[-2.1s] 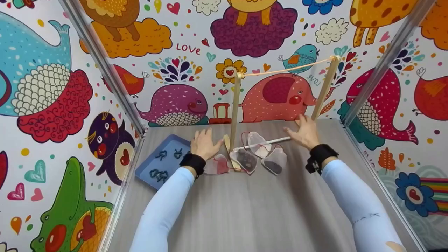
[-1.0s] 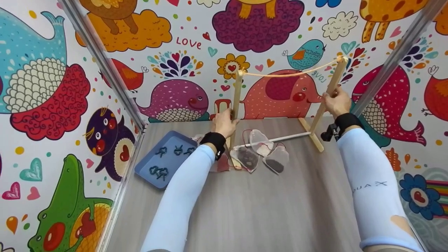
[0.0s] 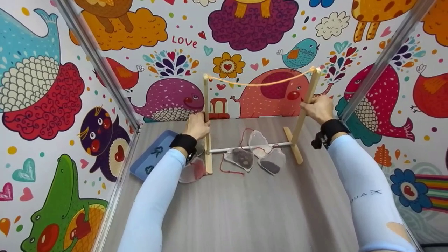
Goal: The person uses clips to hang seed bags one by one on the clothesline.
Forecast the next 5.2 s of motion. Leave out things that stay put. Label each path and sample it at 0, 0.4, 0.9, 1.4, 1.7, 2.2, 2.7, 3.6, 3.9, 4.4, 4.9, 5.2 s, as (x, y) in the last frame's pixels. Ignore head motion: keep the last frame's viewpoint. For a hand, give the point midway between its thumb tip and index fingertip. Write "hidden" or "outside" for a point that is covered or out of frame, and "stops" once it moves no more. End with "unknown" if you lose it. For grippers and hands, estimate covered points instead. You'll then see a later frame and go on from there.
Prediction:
green clip: (149, 169) (149, 169) hidden hidden hidden (159, 157) (173, 147) (231, 141) (235, 137) (240, 138) (248, 139) (248, 140)
left hand: (207, 124) (202, 123) (186, 137) (159, 171) (160, 172) (166, 160) (177, 151) (230, 139) (232, 135) (221, 141) (191, 168) (184, 172)
right hand: (301, 107) (299, 108) (295, 138) (286, 144) (284, 144) (277, 148) (272, 149) (242, 144) (237, 146) (245, 147) (254, 148) (253, 150)

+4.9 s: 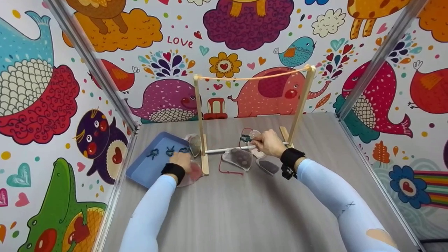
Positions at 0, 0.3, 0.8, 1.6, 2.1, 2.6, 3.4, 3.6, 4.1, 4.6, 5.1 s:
mesh bag of red seeds: (191, 174) (191, 174) (194, 167) (213, 128) (218, 97) (214, 96) (216, 98) (213, 96) (222, 109) stops
green clip: (246, 139) (245, 140) (245, 141) (243, 143) (240, 139) (229, 96) (221, 78) (220, 79) (222, 91) stops
left hand: (189, 168) (183, 173) (184, 168) (214, 117) (218, 74) (215, 77) (214, 82) (214, 83) (208, 81) (173, 114) (176, 165)
right hand: (252, 147) (251, 150) (252, 151) (250, 151) (248, 145) (239, 101) (233, 80) (229, 83) (245, 104) (259, 123) (264, 136)

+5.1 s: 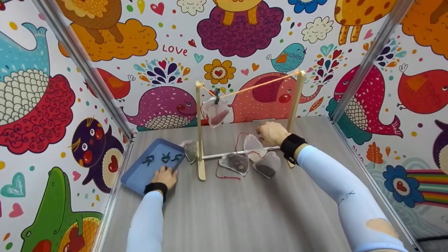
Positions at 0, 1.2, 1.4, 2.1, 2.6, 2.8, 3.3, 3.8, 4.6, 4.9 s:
mesh bag of dark seeds: (235, 163) (235, 163) (235, 163) (235, 163) (235, 163) (235, 163) (235, 163) (237, 164) (248, 122) (234, 104)
green clip: hidden (153, 164) (167, 156) (224, 153) (239, 144) (244, 143) (251, 146) (254, 148) (255, 152) (248, 144)
left hand: (173, 171) (157, 171) (170, 161) (227, 162) (238, 147) (226, 152) (219, 166) (225, 164) (240, 116) (230, 95)
right hand: (259, 140) (261, 151) (257, 151) (238, 154) (245, 149) (252, 149) (263, 153) (265, 155) (265, 158) (258, 150)

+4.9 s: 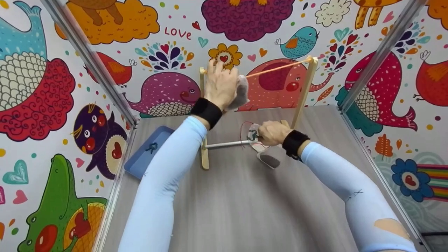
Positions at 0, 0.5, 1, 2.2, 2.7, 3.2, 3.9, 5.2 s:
mesh bag of dark seeds: (240, 93) (236, 99) (236, 101) (240, 106) stops
green clip: (253, 134) (254, 84) (243, 84) (241, 93) stops
green clip: (169, 146) (169, 146) (169, 146) (169, 146) (169, 146) (169, 146) (169, 146) (179, 143)
left hand: (236, 82) (233, 83) (235, 85) (187, 110) (173, 150) (178, 151) (177, 153) (180, 147)
right hand: (264, 141) (267, 94) (255, 84) (263, 109) (266, 127) (263, 137) (264, 142) (260, 148)

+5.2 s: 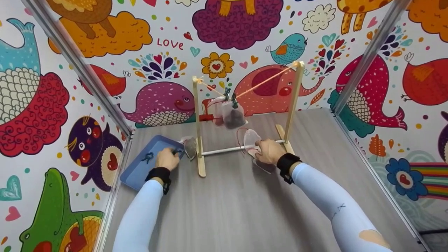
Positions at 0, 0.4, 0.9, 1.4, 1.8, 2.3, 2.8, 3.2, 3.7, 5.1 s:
blue plastic tray: (151, 165) (151, 165) (151, 165) (151, 165) (151, 165) (151, 165) (146, 171) stops
mesh bag of green seeds: (189, 147) (189, 147) (189, 147) (189, 147) (189, 147) (189, 147) (188, 157) (192, 183) (193, 183) (246, 104)
green clip: (175, 151) (212, 151) (235, 152) (249, 161) (255, 163) (254, 165) (253, 166) (252, 166) (249, 156) (249, 141)
left hand: (176, 156) (215, 160) (234, 162) (204, 158) (196, 160) (195, 164) (194, 166) (193, 172) (187, 173) (239, 93)
right hand: (256, 153) (240, 155) (243, 161) (257, 167) (261, 168) (261, 170) (260, 172) (259, 172) (258, 163) (258, 144)

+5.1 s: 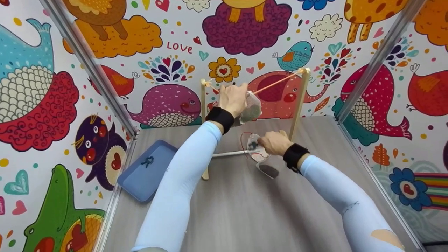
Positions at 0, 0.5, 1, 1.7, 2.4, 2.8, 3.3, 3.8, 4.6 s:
mesh bag of green seeds: (251, 109) (251, 110) (251, 114) (252, 119) (252, 115) stops
green clip: (253, 145) (257, 109) (253, 100) (255, 104) stops
left hand: (246, 97) (247, 99) (248, 101) (249, 106) (206, 151) (168, 157) (164, 165) (157, 171) (153, 174)
right hand: (262, 149) (268, 110) (261, 96) (263, 108) (274, 138) (269, 145) (271, 154) (274, 159) (268, 161)

